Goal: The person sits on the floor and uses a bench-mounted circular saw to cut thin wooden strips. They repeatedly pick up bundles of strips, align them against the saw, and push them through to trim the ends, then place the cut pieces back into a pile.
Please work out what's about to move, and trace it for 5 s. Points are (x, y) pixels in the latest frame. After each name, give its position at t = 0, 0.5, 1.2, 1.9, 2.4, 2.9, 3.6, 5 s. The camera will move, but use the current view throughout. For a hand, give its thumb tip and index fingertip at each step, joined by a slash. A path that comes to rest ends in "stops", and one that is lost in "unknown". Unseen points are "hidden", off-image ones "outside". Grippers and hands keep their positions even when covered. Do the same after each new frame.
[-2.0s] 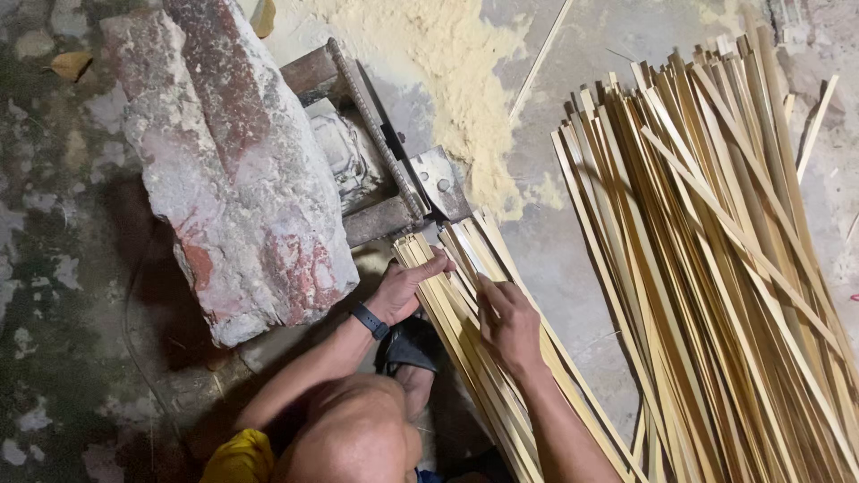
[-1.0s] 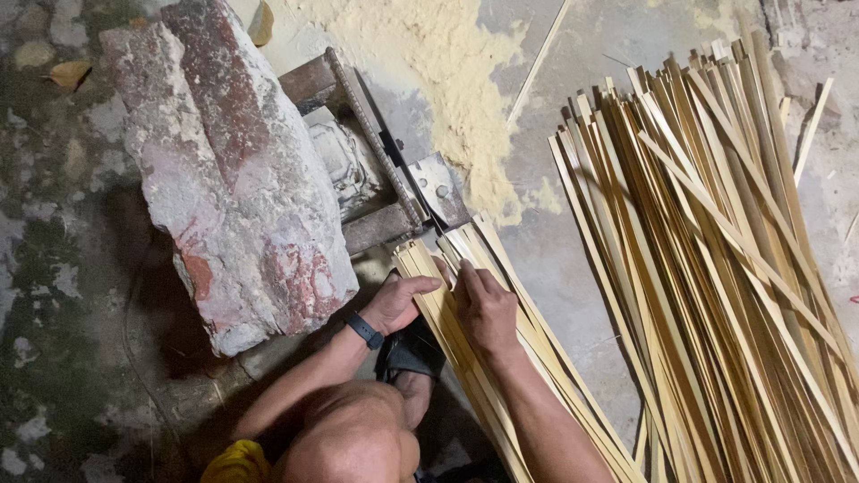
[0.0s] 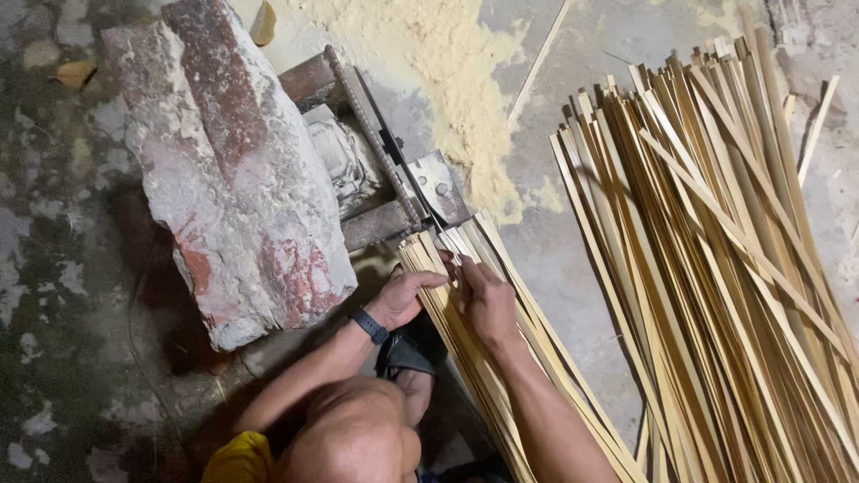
left hand: (441, 276)/(448, 272) (439, 269)/(444, 267) (433, 257)/(439, 262) (446, 272)/(451, 260) (439, 280)/(444, 262) (439, 270)/(443, 262) (437, 272)/(440, 263) (446, 276)/(448, 262)
right hand: (462, 285)/(461, 263) (487, 292)/(482, 277) (455, 285)/(457, 254) (474, 312)/(474, 292) (479, 288)/(474, 272) (470, 278)/(469, 270) (455, 278)/(451, 240) (468, 314)/(469, 300)

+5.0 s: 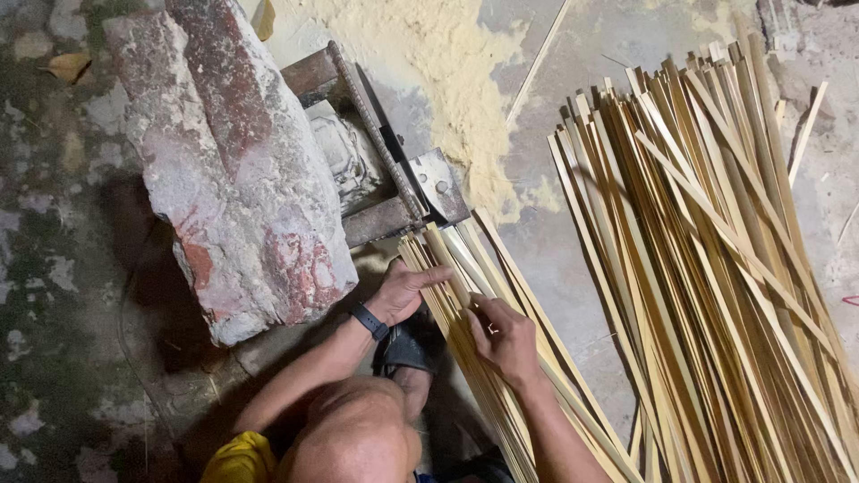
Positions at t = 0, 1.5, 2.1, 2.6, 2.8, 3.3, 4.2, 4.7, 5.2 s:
right hand: (468, 312)/(468, 299) (475, 277)/(471, 265) (481, 303)/(490, 279) (463, 277)/(460, 249) (458, 283)/(453, 247) (485, 301)/(475, 277) (469, 301)/(467, 284) (456, 277)/(454, 247) (479, 297)/(472, 280)

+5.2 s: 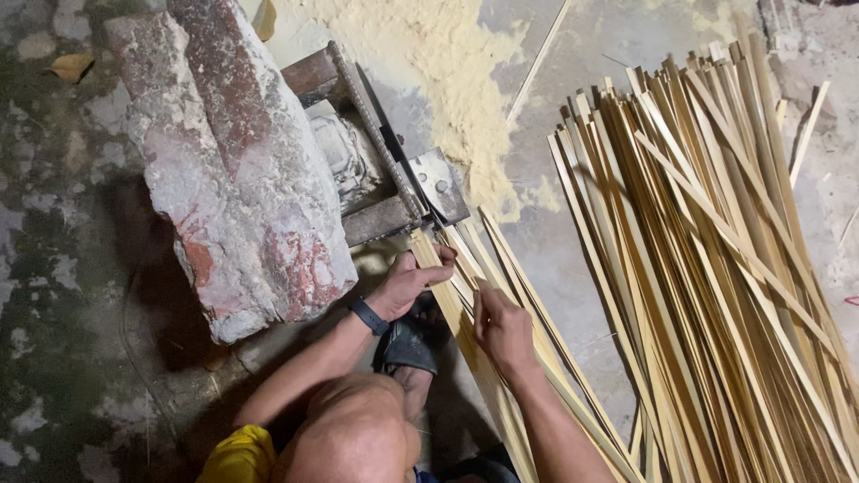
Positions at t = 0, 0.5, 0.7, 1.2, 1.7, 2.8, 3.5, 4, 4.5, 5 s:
right hand: (481, 296)/(474, 280) (464, 280)/(461, 263) (489, 298)/(488, 294) (472, 302)/(466, 290) (459, 270)/(461, 243) (452, 270)/(452, 240) (466, 280)/(461, 252) (481, 298)/(482, 274) (462, 272)/(457, 248) (479, 301)/(481, 282)

